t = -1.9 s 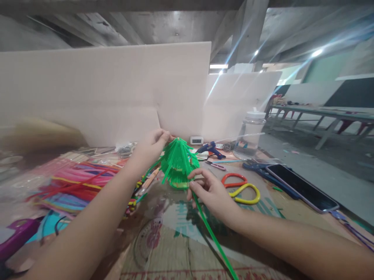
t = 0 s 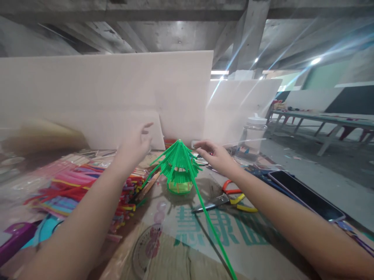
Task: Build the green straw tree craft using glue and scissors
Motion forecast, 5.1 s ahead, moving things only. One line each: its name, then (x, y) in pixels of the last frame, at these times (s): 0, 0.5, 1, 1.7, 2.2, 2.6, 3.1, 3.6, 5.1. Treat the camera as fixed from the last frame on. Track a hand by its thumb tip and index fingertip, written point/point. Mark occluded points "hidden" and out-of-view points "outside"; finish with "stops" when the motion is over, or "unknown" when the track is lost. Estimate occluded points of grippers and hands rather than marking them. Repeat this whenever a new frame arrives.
long green pipe cleaner: (207, 215) (206, 215) (207, 214) (204, 213) (203, 213) (203, 213) (203, 213) (200, 223) (194, 247)
scissors with red and yellow handles: (227, 200) (227, 200) (227, 200) (227, 200) (227, 200) (227, 200) (227, 200) (227, 200) (242, 187)
left hand: (157, 133)/(157, 129) (184, 152)/(183, 143) (183, 153)/(184, 144) (185, 154)/(188, 146) (186, 153)/(187, 142) (184, 150)/(183, 141) (188, 163)/(190, 146) (183, 169)/(190, 165) (174, 152)/(177, 146)
right hand: (197, 150)/(194, 147) (187, 158)/(191, 161) (187, 158)/(190, 162) (191, 152)/(185, 150) (201, 142)/(204, 143) (205, 152)/(204, 156) (220, 176)/(219, 176) (210, 185)/(206, 183) (242, 196)/(231, 189)

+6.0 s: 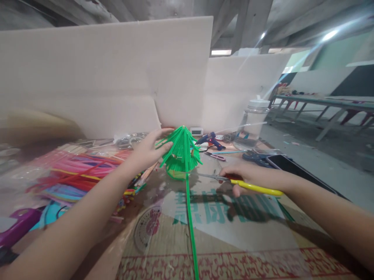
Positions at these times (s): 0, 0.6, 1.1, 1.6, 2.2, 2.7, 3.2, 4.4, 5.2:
scissors with red and yellow handles: (233, 178) (229, 182) (222, 179) (220, 181) stops
left hand: (174, 143)/(174, 131) (175, 144)/(175, 132) (168, 138)/(170, 132) (177, 143)/(173, 129) (179, 149)/(174, 129) (173, 144)/(174, 129) (174, 144)/(174, 130) (178, 146)/(172, 129) (160, 132)/(159, 139)

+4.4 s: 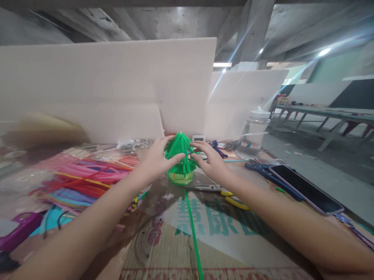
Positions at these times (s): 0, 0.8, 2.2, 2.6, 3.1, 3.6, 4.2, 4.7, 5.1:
green straw tree craft: (181, 159) (180, 159) (194, 157) (191, 154) (183, 156) (179, 156) (180, 156) (183, 157) (183, 158)
left hand: (182, 153)/(177, 137) (165, 139)/(163, 146) (180, 159)/(180, 161) (176, 151)/(178, 143) (178, 149)/(177, 142) (179, 150)/(174, 137) (177, 151)/(173, 137) (183, 158)/(181, 139) (183, 157)/(180, 140)
right hand: (192, 154)/(189, 146) (196, 150)/(194, 150) (202, 151)/(204, 155) (200, 149)/(197, 152) (194, 152)/(192, 160) (185, 163)/(184, 168) (193, 154)/(195, 164) (191, 154)/(189, 151) (192, 154)/(188, 151)

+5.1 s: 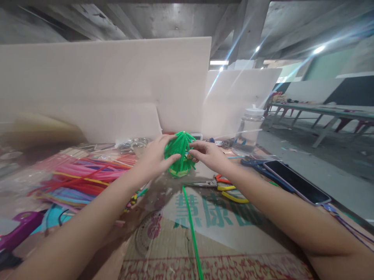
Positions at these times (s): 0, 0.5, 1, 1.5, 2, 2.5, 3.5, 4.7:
long green pipe cleaner: (193, 232) (193, 232) (193, 232) (186, 232) (196, 220) stops
left hand: (180, 154)/(178, 138) (180, 153)/(178, 138) (173, 147)/(172, 135) (173, 147)/(171, 135) (174, 141)/(172, 132) (179, 135)/(178, 133) (177, 136)/(179, 134) (178, 145)/(181, 141)
right hand: (189, 152)/(185, 149) (188, 151)/(188, 150) (191, 156)/(192, 160) (189, 205)/(188, 206) (200, 175)/(197, 176) (213, 175)/(212, 178) (209, 189)/(208, 183) (190, 142)/(180, 137)

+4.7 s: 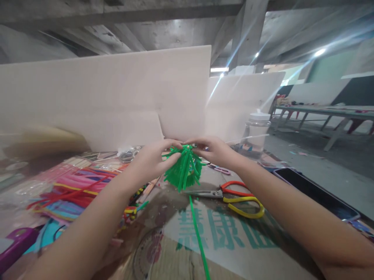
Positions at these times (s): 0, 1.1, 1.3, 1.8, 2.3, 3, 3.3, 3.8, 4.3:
left hand: (180, 155)/(183, 150) (158, 131)/(158, 147) (165, 135)/(164, 145) (160, 140)/(160, 131) (159, 142)/(163, 142) (168, 161)/(164, 164) (151, 155)/(148, 159) (160, 165)/(160, 167) (156, 162)/(151, 168)
right hand: (192, 151)/(182, 146) (194, 146)/(185, 142) (195, 147)/(185, 141) (194, 148)/(185, 140) (194, 148)/(187, 139) (197, 149)/(192, 139) (205, 155)/(199, 145) (203, 163)/(201, 160) (199, 175)/(189, 164)

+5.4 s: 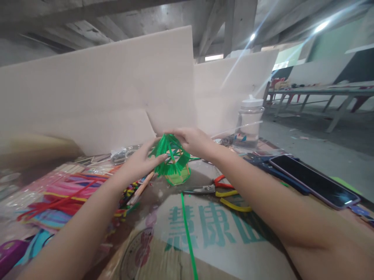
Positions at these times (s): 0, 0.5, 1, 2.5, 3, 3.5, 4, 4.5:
small dark blue glue gun: (199, 146) (199, 146) (199, 146) (199, 146) (199, 146) (190, 143) (187, 139) (186, 146)
left hand: (169, 154)/(166, 139) (169, 155)/(165, 139) (164, 148)/(164, 137) (167, 152)/(166, 138) (165, 161)/(175, 142) (165, 158)/(168, 139) (162, 157)/(168, 140) (164, 160)/(172, 141)
right hand: (176, 136)/(162, 133) (177, 139)/(163, 132) (177, 155)/(178, 158) (211, 154)/(212, 156) (214, 162)/(207, 160) (194, 146)/(192, 141) (189, 142)/(184, 135) (185, 149)/(183, 142)

